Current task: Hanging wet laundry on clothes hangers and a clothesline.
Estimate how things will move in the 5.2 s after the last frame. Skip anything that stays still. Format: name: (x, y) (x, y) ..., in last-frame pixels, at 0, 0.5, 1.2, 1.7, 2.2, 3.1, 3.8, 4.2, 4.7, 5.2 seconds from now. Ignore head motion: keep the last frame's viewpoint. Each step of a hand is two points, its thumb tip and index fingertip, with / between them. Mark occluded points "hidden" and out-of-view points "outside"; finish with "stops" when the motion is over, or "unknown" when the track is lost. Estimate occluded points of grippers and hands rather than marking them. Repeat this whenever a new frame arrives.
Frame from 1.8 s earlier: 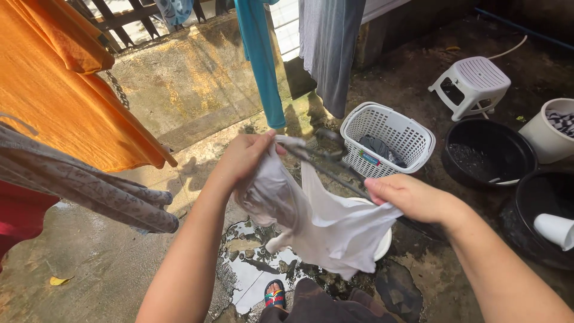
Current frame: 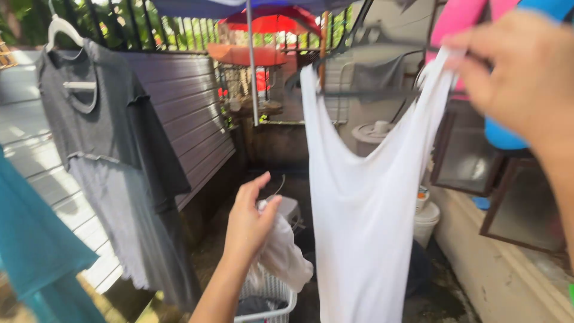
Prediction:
white tank top: (363, 224) (317, 236) (255, 253) (192, 247) outside outside stops
off-white camisole with knotted straps: (282, 251) (257, 286) outside outside outside (82, 301) outside outside outside outside
black plastic hanger: (381, 63) (321, 101) (264, 136) (143, 111) outside hidden hidden hidden hidden hidden
left hand: (276, 200)/(262, 174) (261, 231)/(254, 212) (178, 319)/(162, 303) outside (84, 298)/(75, 278) (56, 252)/(50, 227) outside outside outside outside

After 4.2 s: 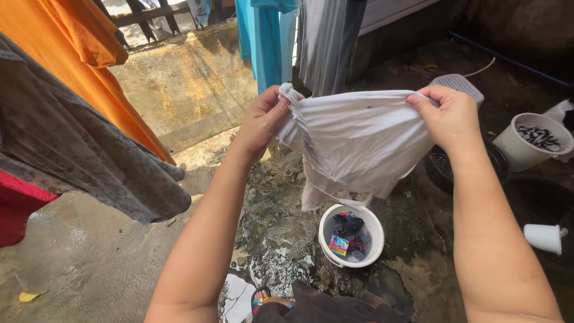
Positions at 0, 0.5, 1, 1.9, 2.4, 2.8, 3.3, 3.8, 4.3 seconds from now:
off-white camisole with knotted straps: (354, 144) (342, 167) (273, 197) (320, 216) (288, 233) (293, 242) (299, 210) (318, 232) (296, 218)
left hand: (288, 98)/(296, 98) (214, 56)/(227, 58) (355, 108)/(359, 118) (356, 125)/(352, 125) (346, 134)/(340, 135) (321, 134)/(320, 134) (215, 108)/(221, 111) (286, 230)/(287, 222) (267, 180)/(275, 182)
right hand: (409, 102)/(412, 100) (476, 148)/(472, 152) (324, 146)/(337, 137) (315, 204)/(321, 205) (335, 224)/(337, 237) (297, 223)/(312, 217) (371, 200)/(373, 200) (391, 186)/(374, 190) (330, 230)/(339, 237)

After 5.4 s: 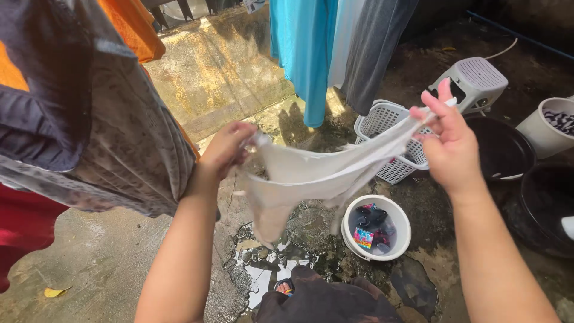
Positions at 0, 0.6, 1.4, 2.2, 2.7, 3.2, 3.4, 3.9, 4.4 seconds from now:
off-white camisole with knotted straps: (309, 184) (339, 199) (323, 176) (268, 104) outside outside (248, 36) (354, 163) (372, 184)
black plastic hanger: hidden hidden hidden hidden hidden outside outside (383, 48) (387, 103)
left hand: (251, 132)/(253, 130) (262, 122)/(262, 117) (240, 95)/(255, 116) (161, 42)/(161, 30) (195, 75)/(187, 59) (214, 71)/(187, 47) (206, 75)/(183, 47) (255, 68)/(266, 58) (315, 101)/(321, 94)
right hand: (420, 142)/(423, 102) (447, 118)/(439, 125) (403, 99)/(401, 98) outside outside outside outside (480, 96)/(466, 98) (469, 123)/(469, 122)

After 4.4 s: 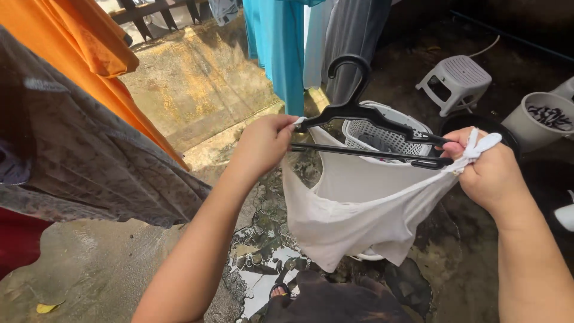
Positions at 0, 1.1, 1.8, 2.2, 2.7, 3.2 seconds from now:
off-white camisole with knotted straps: (354, 211) (304, 204) (266, 56) outside outside outside
black plastic hanger: (363, 126) (330, 133) outside outside outside outside
left hand: (290, 128)/(296, 119) (287, 130)/(285, 121) (233, 66)/(205, 46) (256, 93)/(227, 67) (270, 100)/(247, 72) (287, 92)/(263, 61)
right hand: (448, 143)/(448, 140) (398, 176)/(386, 162) outside unknown

